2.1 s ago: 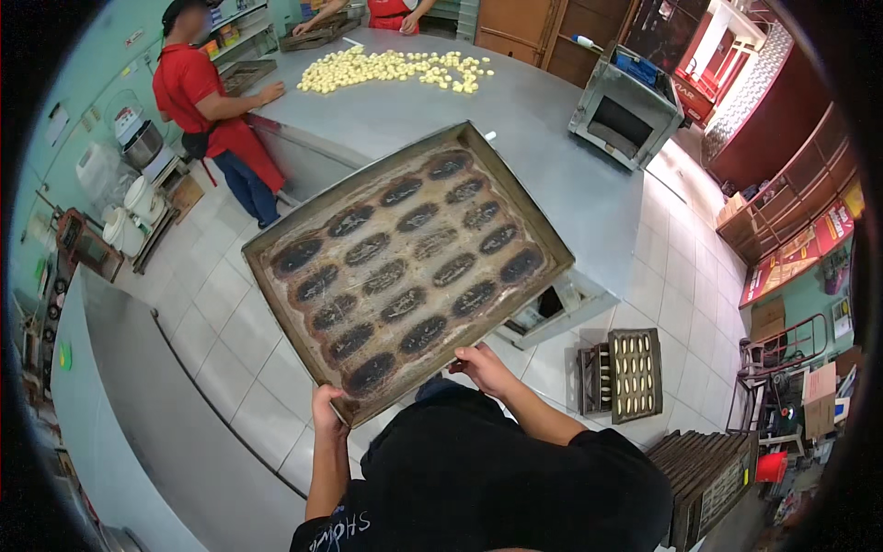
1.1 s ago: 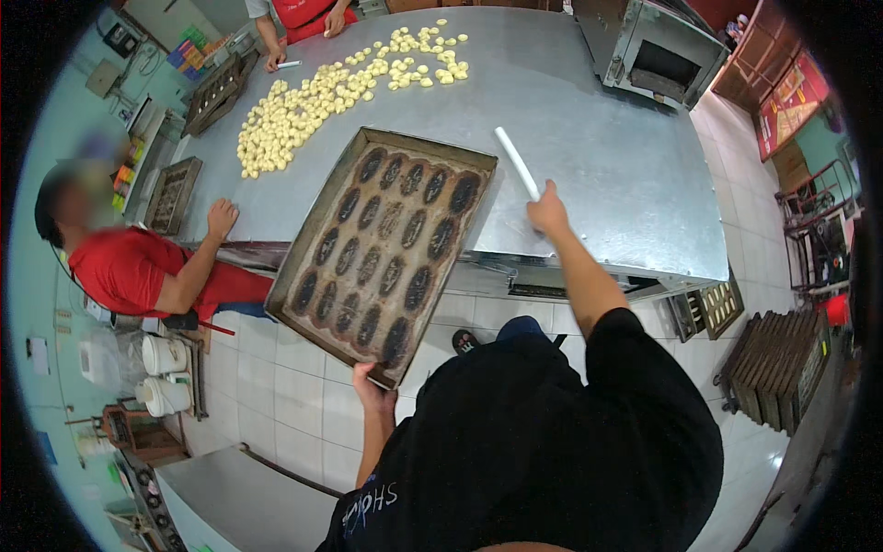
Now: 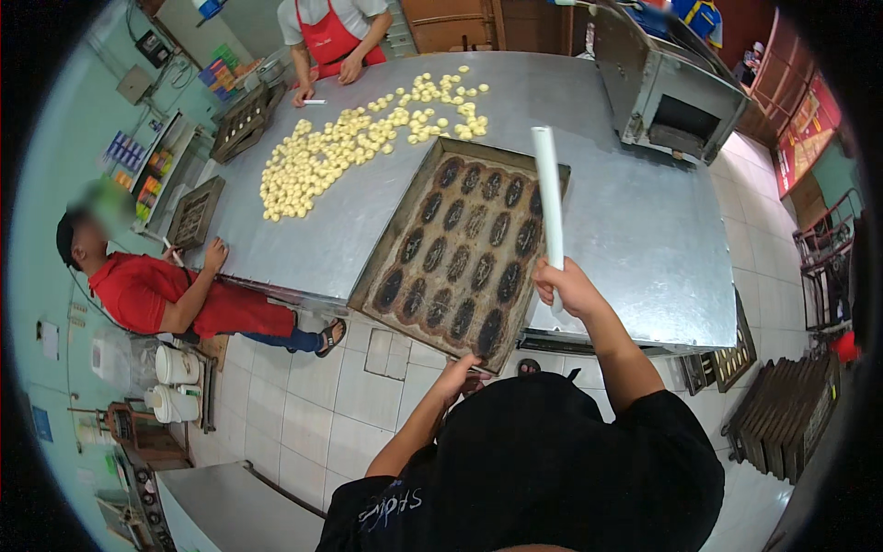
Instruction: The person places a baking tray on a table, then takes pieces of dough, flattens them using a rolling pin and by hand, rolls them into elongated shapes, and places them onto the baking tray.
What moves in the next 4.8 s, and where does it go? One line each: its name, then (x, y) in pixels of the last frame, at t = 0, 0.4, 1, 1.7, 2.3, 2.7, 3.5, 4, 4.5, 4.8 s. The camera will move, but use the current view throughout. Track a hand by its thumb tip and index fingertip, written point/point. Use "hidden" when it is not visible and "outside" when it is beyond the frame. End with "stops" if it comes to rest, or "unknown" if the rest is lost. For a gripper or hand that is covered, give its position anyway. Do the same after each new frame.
dark metal baking tray: (462, 250) (512, 216) (512, 216) (522, 210) (481, 199) (494, 187) (495, 198) (483, 201) stops
white rolling pin: (550, 221) (561, 221) (557, 221) (595, 225) (470, 249) (481, 244) (493, 247) (434, 218) (389, 241) (382, 256)
yellow dough piece: hidden hidden hidden hidden hidden hidden (307, 192) (353, 224) (371, 234) (373, 231)
left hand: (478, 357)/(483, 361) (485, 328)/(492, 333) (460, 311)/(467, 315) (457, 315)/(445, 288) (314, 277)/(319, 277) (316, 225)/(319, 228) (305, 192)/(308, 187) (342, 236)/(345, 217) (364, 226)/(360, 203) (358, 257)/(354, 228)
right hand: (530, 271)/(543, 277) (556, 266)/(558, 271) (566, 265)/(571, 269) (596, 261)/(605, 252) (464, 271)/(480, 268) (472, 263)/(488, 263) (482, 264)/(492, 259) (409, 242)/(417, 228) (378, 222)/(393, 199) (379, 249)/(387, 227)

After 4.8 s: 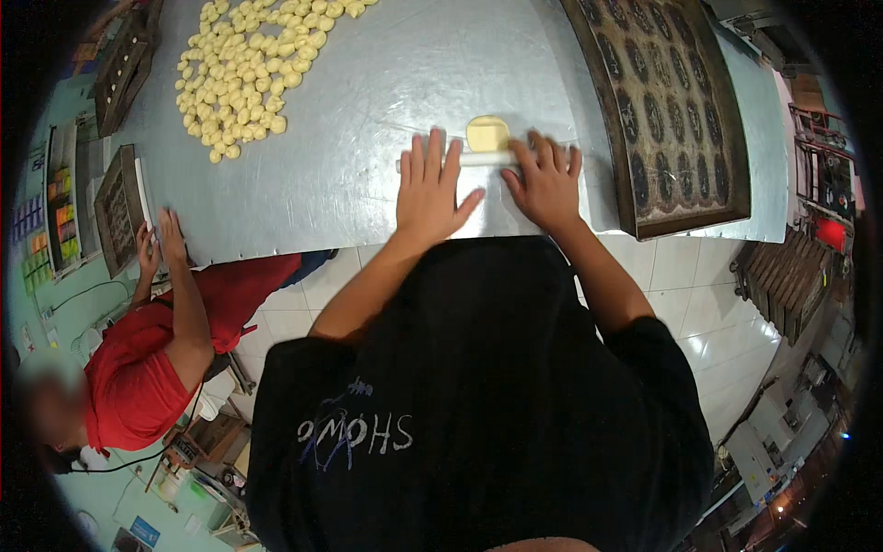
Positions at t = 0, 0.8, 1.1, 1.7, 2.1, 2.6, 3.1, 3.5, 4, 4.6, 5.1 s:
white rolling pin: (486, 160) (550, 56) (550, 56) (550, 56) (550, 56) (550, 56) (553, 70) (538, 104) (494, 162) (491, 168) (582, 72)
yellow dough piece: (487, 134) hidden hidden (484, 149) (629, 107) stops
yellow dough piece: hidden hidden hidden hidden hidden hidden (281, 115) (493, 142) (489, 141) (489, 141) (480, 149)
left hand: (480, 187)/(452, 135) (457, 208)/(434, 155) (429, 203)/(406, 158) (440, 193)/(418, 147) (449, 189)/(428, 143) (436, 189)/(421, 153) (285, 119)/(275, 103) (494, 166)/(489, 126) (473, 176)/(473, 140) (482, 208)/(456, 151) (481, 211)/(470, 125)
right hand: (510, 165)/(517, 127) (454, 156)/(477, 106) (441, 205)/(450, 155) (509, 147)/(505, 136) (634, 126)/(650, 119) (629, 109)/(646, 101) (560, 105)/(572, 75) (560, 148)/(562, 134) (526, 176)/(526, 151) (527, 176)/(534, 142) (480, 166)/(493, 124)

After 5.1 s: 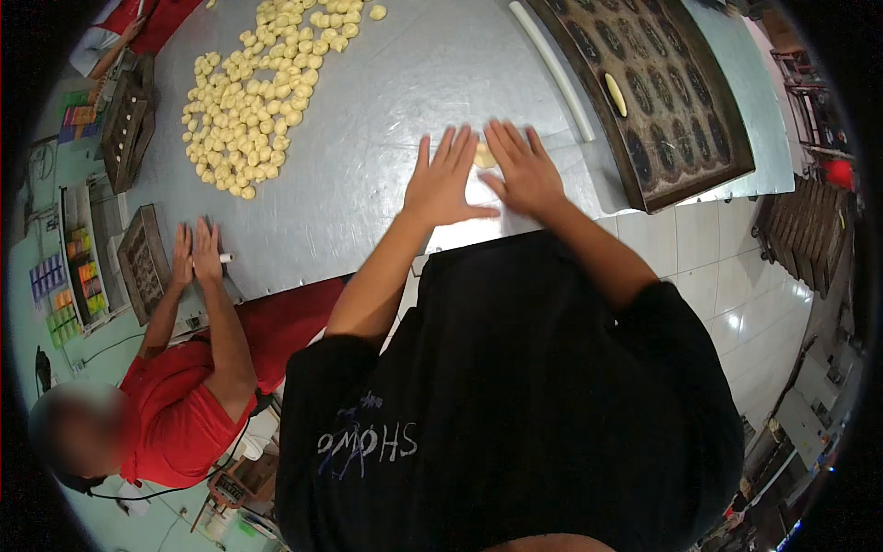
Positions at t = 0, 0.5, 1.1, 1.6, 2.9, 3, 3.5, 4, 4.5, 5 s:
white rolling pin: (555, 69) (555, 69) (555, 69) (555, 69) (560, 76) (559, 90) (516, 122) (489, 136) (486, 139) (538, 127)
yellow dough piece: (483, 156) (482, 155) (480, 153) (682, 3) (594, 45) stops
yellow dough piece: hidden hidden hidden hidden outside outside (492, 138) (481, 131) (477, 130) (483, 145)
left hand: (495, 214)/(471, 135) (457, 214)/(418, 163) (461, 202)/(417, 155) (479, 191)/(443, 146) (387, 7)/outside (391, 9)/outside (509, 180)/(504, 134) (445, 106)/(418, 75) (467, 143)/(433, 106) (487, 207)/(452, 153)
right hand: (486, 172)/(492, 130) (451, 195)/(461, 143) (492, 148)/(484, 125) (637, 13)/(647, 6) (566, 122)/(564, 83) (574, 138)/(572, 97) (556, 157)/(556, 128) (477, 104)/(498, 64) (482, 112)/(498, 71) (543, 160)/(533, 131)

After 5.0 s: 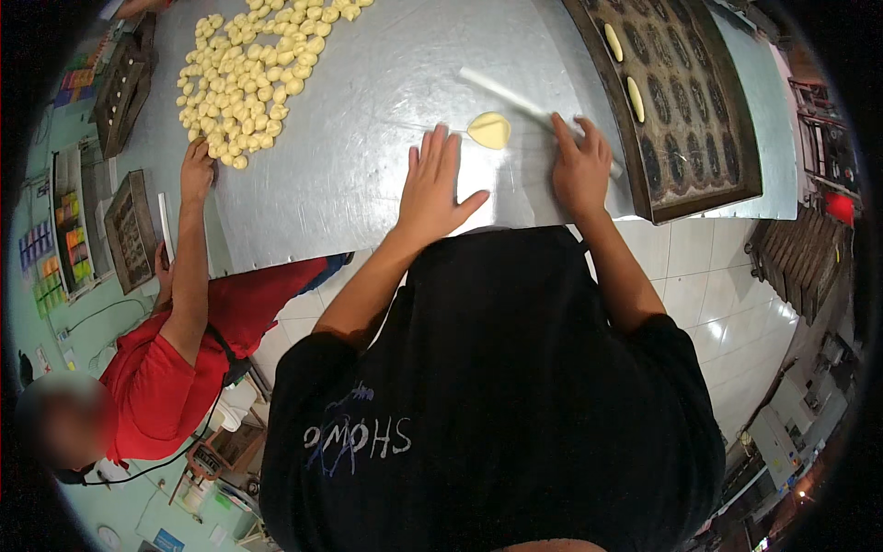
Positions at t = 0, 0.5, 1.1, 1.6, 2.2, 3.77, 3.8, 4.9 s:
white rolling pin: (544, 116) (594, 78) (594, 78) (594, 78) (594, 78) (558, 96) (554, 99) (503, 140)
yellow dough piece: (488, 131) (498, 168) (492, 165) (488, 164) outside outside stops
left hand: (486, 196)/(455, 136) (498, 234)/(489, 173) (439, 205)/(398, 160) (445, 187)/(399, 143) (453, 168)/(413, 123) (504, 152)/(497, 114) (516, 163)/(503, 118) (485, 160)/(466, 111)
right hand: (550, 153)/(544, 122) (494, 203)/(507, 153) (439, 196)/(441, 145) (502, 162)/(496, 142) outside (569, 138)/(582, 101) (567, 137)/(582, 104) (511, 146)/(522, 100)

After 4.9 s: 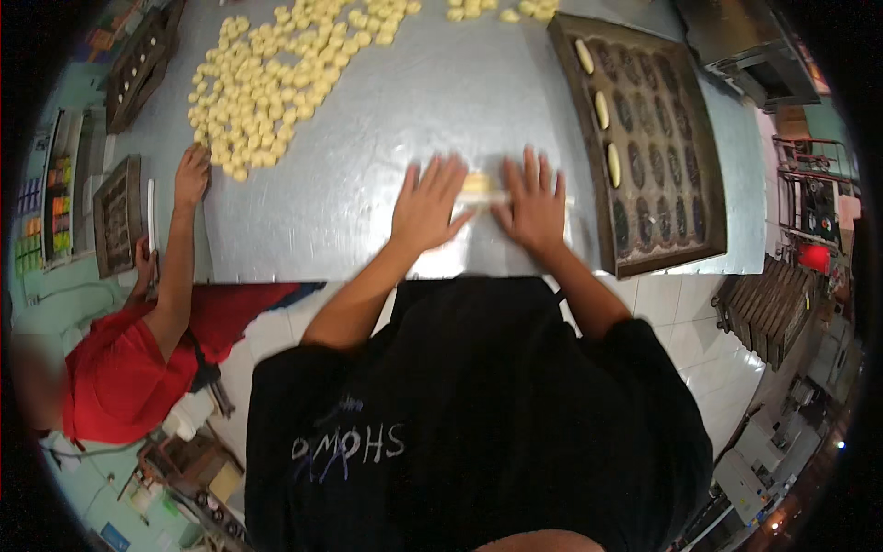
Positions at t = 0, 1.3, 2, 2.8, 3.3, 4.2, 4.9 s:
white rolling pin: (486, 199) (532, 184) stops
yellow dough piece: (476, 185) (477, 224) (442, 217) (453, 229) (458, 225) (665, 230) (618, 221)
left hand: (468, 216)/(458, 169) (465, 280)/(470, 236) (382, 236)/(370, 206) (385, 237)/(373, 206) (388, 235)/(376, 206) (408, 218)/(393, 199) (393, 225)/(379, 207)
right hand: (493, 205)/(508, 164) (471, 260)/(483, 215) (411, 163)/(425, 130) (410, 154)/(415, 131) (469, 231)/(461, 207) (683, 261)/(692, 253) (621, 235)/(632, 237)

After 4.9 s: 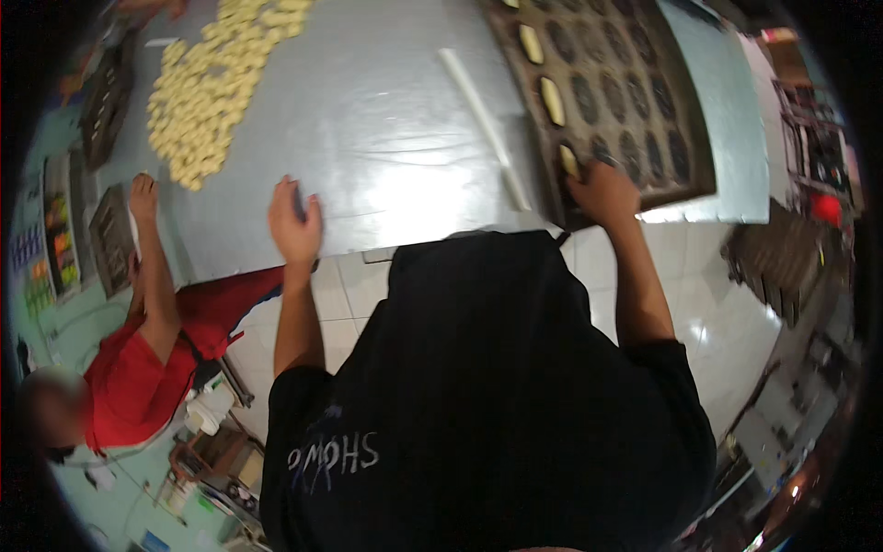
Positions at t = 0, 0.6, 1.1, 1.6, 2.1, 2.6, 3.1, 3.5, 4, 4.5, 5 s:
white rolling pin: (487, 128) (501, 117) (476, 170) (435, 145) (414, 147) (469, 152) (500, 100) stops
yellow dough piece: hidden (193, 168) (222, 149) (307, 178) (313, 167) (306, 185) (306, 185) (307, 181) (308, 177) (648, 78) (589, 98)
left hand: (312, 198)/(296, 184) (223, 151)/(215, 140) (280, 125)/(293, 112) (371, 213)/(373, 170) (359, 138)/(336, 99) (369, 225)/(339, 166) (348, 244)/(337, 194) (323, 233)/(297, 191) (337, 221)/(303, 180) (355, 210)/(333, 178) (353, 205)/(332, 175)
right hand: (569, 179)/(589, 180) (452, 174)/(459, 126) (434, 177)/(440, 153) (411, 180)/(415, 154) (368, 121)/(397, 76) (428, 175)/(423, 149) (359, 219)/(372, 174) (327, 238)/(337, 194) (348, 165)/(346, 140) (583, 88)/(607, 78) (584, 106)/(597, 93)

